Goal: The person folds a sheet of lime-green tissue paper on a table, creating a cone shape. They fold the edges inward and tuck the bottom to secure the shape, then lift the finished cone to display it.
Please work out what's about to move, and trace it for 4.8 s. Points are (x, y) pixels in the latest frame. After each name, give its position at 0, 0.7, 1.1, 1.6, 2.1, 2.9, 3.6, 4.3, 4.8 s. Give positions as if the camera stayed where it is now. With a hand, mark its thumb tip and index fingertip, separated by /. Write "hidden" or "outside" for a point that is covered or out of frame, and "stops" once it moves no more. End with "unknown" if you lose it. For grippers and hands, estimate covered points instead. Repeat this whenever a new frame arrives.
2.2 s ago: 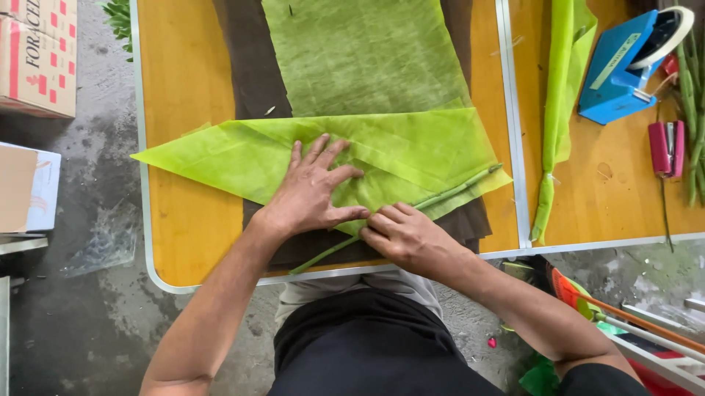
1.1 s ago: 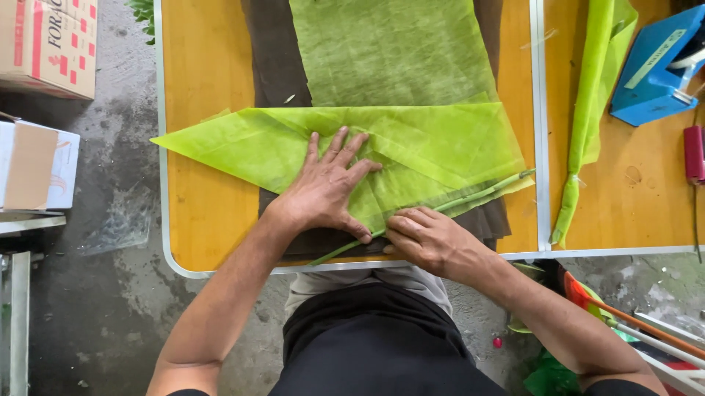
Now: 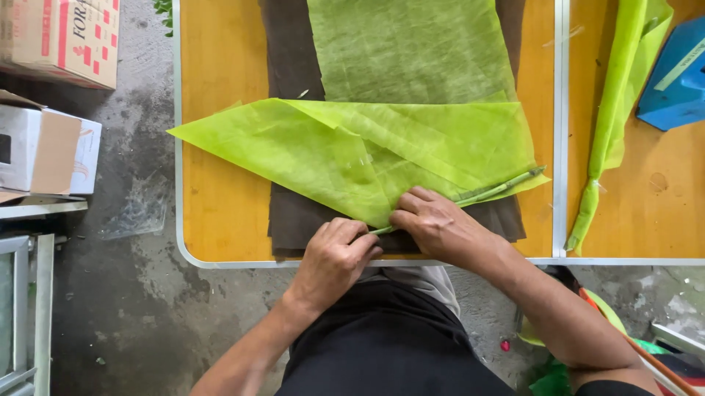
thin green stem: (454, 202) (410, 221) (399, 226) (469, 199) (416, 217) (411, 212) (416, 208) (409, 209) (407, 209)
left hand: (378, 245)/(375, 239) (377, 230)/(373, 231) (380, 231)/(372, 235) (390, 230)/(395, 230) (396, 228)/(391, 223) (395, 220)/(386, 219) (391, 220)/(384, 221) (338, 145)/(341, 134) (342, 146)/(339, 135)
right hand: (400, 221)/(399, 226) (402, 238)/(399, 230) (407, 224)/(407, 224) (404, 217)/(407, 222) (427, 229)/(418, 221) (427, 212)/(417, 207) (436, 201)/(431, 198) (428, 211)/(422, 206) (425, 211)/(419, 206)

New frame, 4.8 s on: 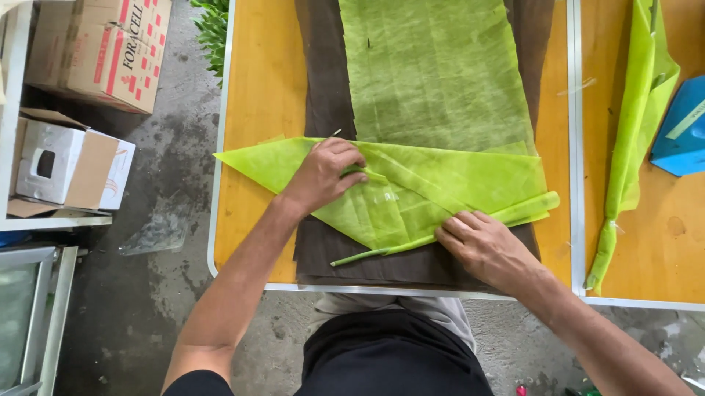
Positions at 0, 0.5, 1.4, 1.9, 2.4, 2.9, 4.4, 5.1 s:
thin green stem: (427, 239) (433, 240) (431, 239) (427, 238) (429, 231) (430, 230) (435, 219) (423, 220)
left hand: (366, 176)/(365, 166) (361, 171)/(364, 161) (353, 175)/(356, 173) stops
right hand: (446, 242)/(440, 237) (445, 243)/(441, 239) (450, 244)/(447, 248) (446, 244)/(438, 235) (449, 239)/(435, 238) (453, 233)/(438, 228) (451, 217)/(442, 217) (429, 225)/(429, 220)

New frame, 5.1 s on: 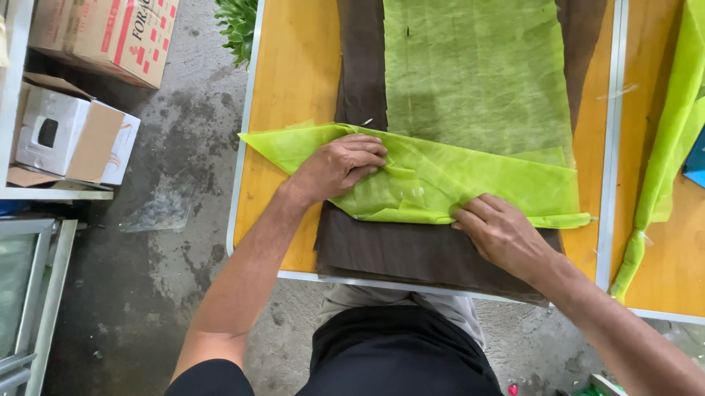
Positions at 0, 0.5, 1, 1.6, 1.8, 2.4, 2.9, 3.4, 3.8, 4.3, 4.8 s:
folded lime-green tissue sheet: (424, 179) (426, 178) (423, 178) (427, 174) (427, 175) (424, 174) (416, 169) stops
thin green stem: (449, 219) (448, 216) (443, 215) (439, 211) (441, 213) (438, 205) (438, 200) (435, 195) (438, 196) stops
left hand: (377, 168)/(384, 165) (377, 167)/(384, 164) (383, 184)/(383, 162) (380, 175)/(384, 159) (375, 174)/(383, 159) (371, 170)/(383, 156) (373, 183)/(382, 155) stops
right hand: (456, 224)/(455, 219) (459, 218)/(455, 215) (454, 224)/(451, 220) (458, 215)/(445, 207) (452, 226)/(445, 214) (451, 207)/(445, 203) (451, 210)/(445, 201) (452, 197)/(443, 192) (450, 208)/(446, 197) (450, 188)/(445, 187) (456, 201)/(452, 191)

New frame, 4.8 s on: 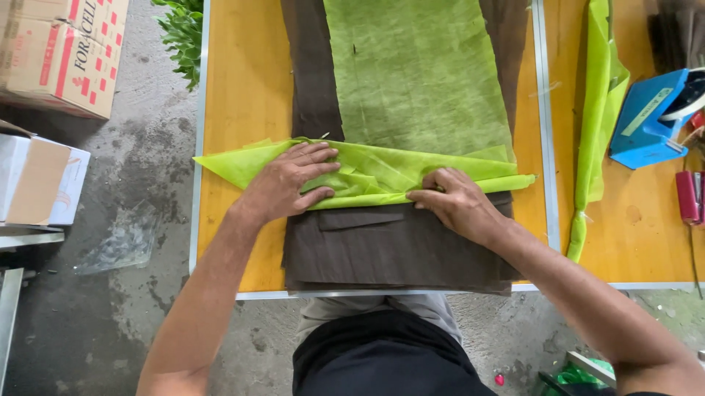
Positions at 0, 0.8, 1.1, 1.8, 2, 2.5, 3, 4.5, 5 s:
folded lime-green tissue sheet: (372, 176) (373, 173) (374, 172) (374, 171) (376, 169) (361, 172) (369, 167) (367, 191) (357, 196)
thin green stem: (401, 198) (411, 195) (418, 194) (419, 191) (420, 189) (413, 196) (413, 199) (416, 222) (386, 221)
left hand: (335, 193)/(340, 166) (333, 191)/(338, 165) (330, 187)/(337, 164) (329, 185)/(335, 165) (331, 182)/(333, 160) (414, 213)/(421, 214) (419, 253)/(423, 234) (412, 208)/(414, 209) (401, 217)/(398, 210)
right hand: (415, 203)/(411, 194) (423, 197)/(418, 193) (429, 194)/(427, 189) (427, 192)/(430, 185) (428, 190)/(431, 188) (425, 198)/(424, 193) (422, 201)/(421, 199) (460, 186)/(449, 166) (466, 199)/(441, 203)

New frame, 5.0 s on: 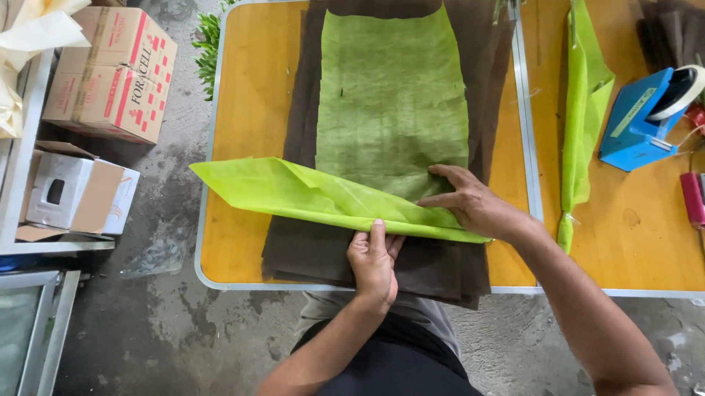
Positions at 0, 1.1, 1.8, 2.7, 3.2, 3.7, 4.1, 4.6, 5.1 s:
folded lime-green tissue sheet: (342, 200) (306, 195) (326, 234) (336, 232) (336, 236) stops
thin green stem: (369, 224) (385, 235) (387, 265) (368, 272) (375, 281) (377, 288) (374, 284) (374, 297) (374, 292)
flat rectangular green tissue sheet: (394, 116) (394, 116) (394, 116) (394, 116) (394, 116) (385, 141) (383, 129) (407, 115) (386, 89)
left hand: (382, 220)/(382, 214) (382, 194)/(390, 186) (373, 194)/(387, 168) (341, 273)/(353, 266) (350, 281)/(352, 276) (354, 285)/(356, 282) (352, 286)/(355, 277) (344, 289)/(356, 287) (342, 284)/(355, 283)
right hand: (446, 203)/(422, 207) (411, 248)/(421, 237) (411, 270)/(402, 259) (414, 200)/(412, 177) (415, 201)/(410, 177) (435, 117)/(445, 127) (440, 95)/(453, 110) (469, 63)/(472, 80) (427, 218)/(416, 169)

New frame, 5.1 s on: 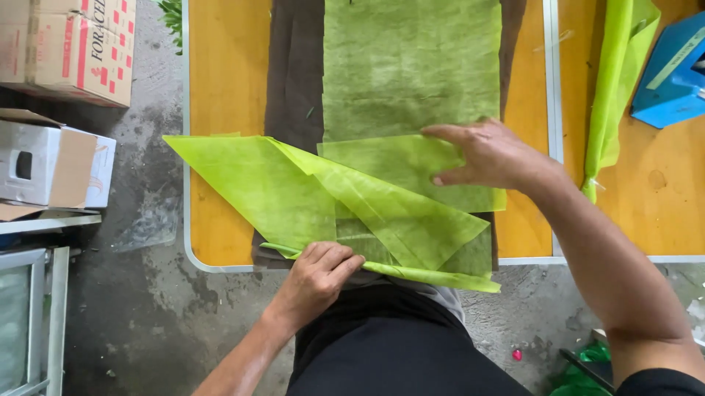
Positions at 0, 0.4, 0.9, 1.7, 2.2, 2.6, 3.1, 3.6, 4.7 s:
folded lime-green tissue sheet: (336, 211) (334, 208) (324, 135) (357, 41) (340, 122) (342, 121) (333, 128) (322, 132) (294, 122)
thin green stem: (380, 267) (380, 268) (360, 83) (373, 131) (361, 190) (362, 189) (358, 191) (353, 190) (359, 188)
left hand: (345, 260)/(359, 259) (342, 260)/(360, 258) (341, 74)/(334, 82) (332, 127)/(339, 121) (325, 184)/(333, 181) (325, 185)/(336, 183) (336, 184)/(336, 180) (337, 187)/(333, 183) (342, 189)/(337, 182)
right hand: (436, 186)/(422, 130) (498, 130)/(509, 103) (448, 119)/(429, 99) (430, 144)/(419, 132) (408, 205)/(406, 191) (454, 83)/(461, 50) (437, 127)/(434, 121) (395, 183)/(388, 177) (328, 151)/(313, 134)

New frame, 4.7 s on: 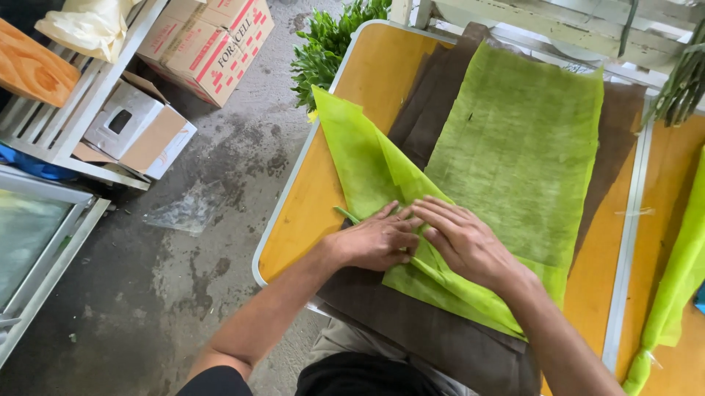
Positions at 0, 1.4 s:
folded lime-green tissue sheet: (397, 192) (378, 198)
right hand: (426, 231)/(415, 210) (340, 161)/(328, 133)

